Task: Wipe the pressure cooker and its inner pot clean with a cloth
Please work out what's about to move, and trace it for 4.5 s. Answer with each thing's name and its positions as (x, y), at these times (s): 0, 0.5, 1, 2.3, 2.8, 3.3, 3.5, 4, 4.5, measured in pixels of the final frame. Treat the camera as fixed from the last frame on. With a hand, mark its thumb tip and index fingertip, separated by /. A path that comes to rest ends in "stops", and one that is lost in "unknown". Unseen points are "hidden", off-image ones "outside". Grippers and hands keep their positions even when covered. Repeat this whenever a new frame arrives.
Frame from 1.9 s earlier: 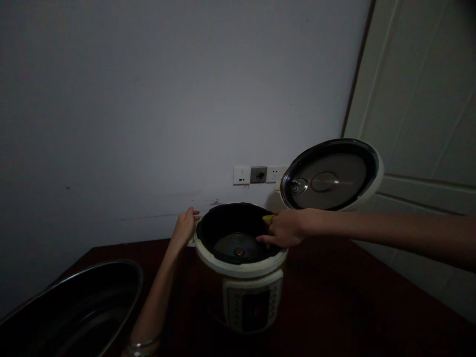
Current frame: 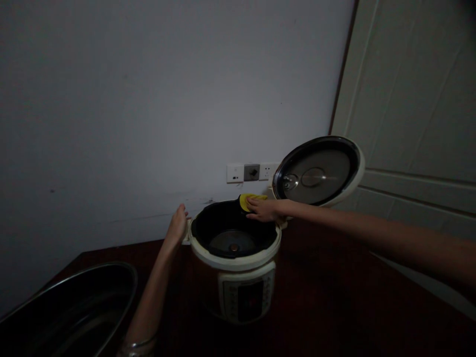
yellow and black cloth: (250, 203) (233, 216) (204, 239) (188, 220) (184, 228) (184, 229) (183, 220) (211, 201) (238, 198)
right hand: (246, 218)/(244, 208) (229, 238)/(237, 259) (200, 260)/(200, 247) (179, 239)/(185, 234) (176, 252)/(186, 246) (174, 250)/(187, 247) (181, 230)/(188, 231) (214, 201)/(220, 207) (241, 204)/(244, 202)

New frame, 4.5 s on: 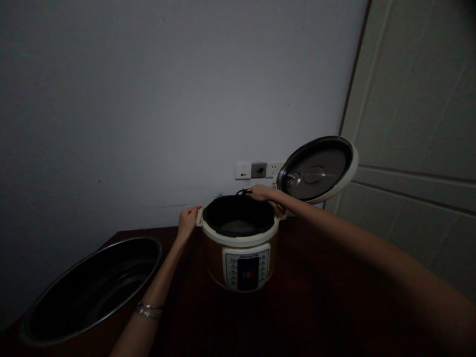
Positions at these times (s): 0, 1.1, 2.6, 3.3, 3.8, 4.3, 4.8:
yellow and black cloth: (245, 192) (270, 202) (278, 205) (271, 231) (229, 248) (201, 227) (223, 215)
left hand: (197, 209)/(202, 208) (270, 218)/(276, 210) (289, 219)/(280, 221) (278, 264)/(279, 236) (225, 279)/(238, 250) (203, 237)/(208, 226) (223, 202)/(217, 216)
right hand: (246, 198)/(250, 196) (288, 220)/(280, 211) (306, 260)/(297, 259) (305, 262)/(297, 262) (303, 262)/(297, 263) (303, 262)/(297, 263) (303, 246)/(294, 244)

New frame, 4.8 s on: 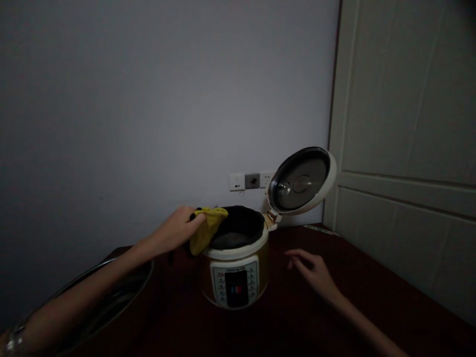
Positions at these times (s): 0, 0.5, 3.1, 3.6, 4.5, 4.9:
yellow and black cloth: (207, 228) (260, 253) hidden (267, 274) (212, 259) (236, 263)
left hand: (206, 216)/(202, 229) (254, 228)/(255, 238) (190, 231)/(191, 223) (190, 231)/(191, 223) (189, 230)/(195, 230) (183, 228)/(193, 228)
right hand: (292, 258)/(284, 256) (266, 256)/(261, 238) unknown

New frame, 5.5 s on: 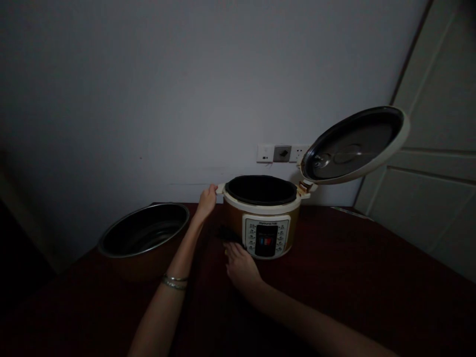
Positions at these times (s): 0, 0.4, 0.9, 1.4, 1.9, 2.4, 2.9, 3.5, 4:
yellow and black cloth: (229, 238) (223, 208) (229, 230) (263, 249) (275, 246) (283, 248) (286, 245) (298, 272) (214, 215)
left hand: (213, 184)/(220, 187) (212, 184)/(219, 187) (213, 185)/(218, 187) (218, 187)/(222, 190) (218, 189)/(220, 186) (217, 189)/(219, 186) (216, 189)/(218, 186) (273, 251)/(299, 228) (215, 225)/(214, 213)
right hand: (224, 264)/(219, 253) (221, 232)/(213, 220) (232, 253)/(225, 242) (275, 263)/(259, 257) (285, 254)/(274, 249) (287, 251)/(283, 244) (288, 247)/(286, 243) (296, 266)/(284, 253) (317, 263)/(312, 258)

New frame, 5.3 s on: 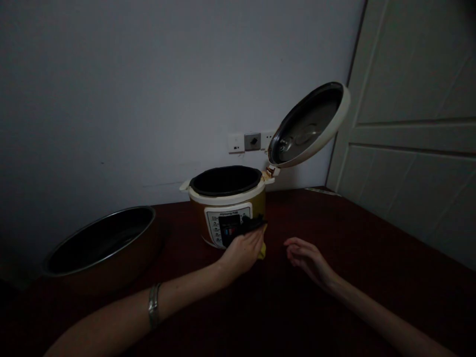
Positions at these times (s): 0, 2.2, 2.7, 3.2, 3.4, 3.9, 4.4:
yellow and black cloth: (255, 232) hidden hidden hidden (193, 200) (210, 211) (245, 222)
right hand: (291, 250)/(286, 247) (291, 251)/(287, 248) (289, 251)/(285, 249) (287, 252)/(284, 252) (287, 252)/(283, 253) (280, 255)/(275, 258) (290, 251)/(286, 248)

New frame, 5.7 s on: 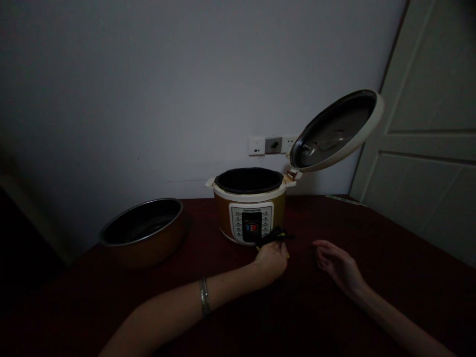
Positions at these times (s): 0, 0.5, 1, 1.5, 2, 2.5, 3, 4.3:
yellow and black cloth: (274, 238) (244, 252) (206, 227) (229, 240) (247, 252) (291, 275) (309, 217) (231, 193)
left hand: (281, 256)/(284, 245) (250, 265)/(254, 262) (204, 215)/(210, 218) (219, 230)/(224, 230) (237, 241)/(241, 239) (276, 248)/(285, 250) (227, 179)/(229, 168) (201, 176)/(211, 177)
right hand: (319, 249)/(314, 245) (317, 250)/(311, 248) (315, 251)/(311, 249) (314, 252)/(309, 250) (314, 252)/(309, 251) (300, 241)/(288, 238) (315, 207)/(316, 208) (221, 212)/(216, 202)

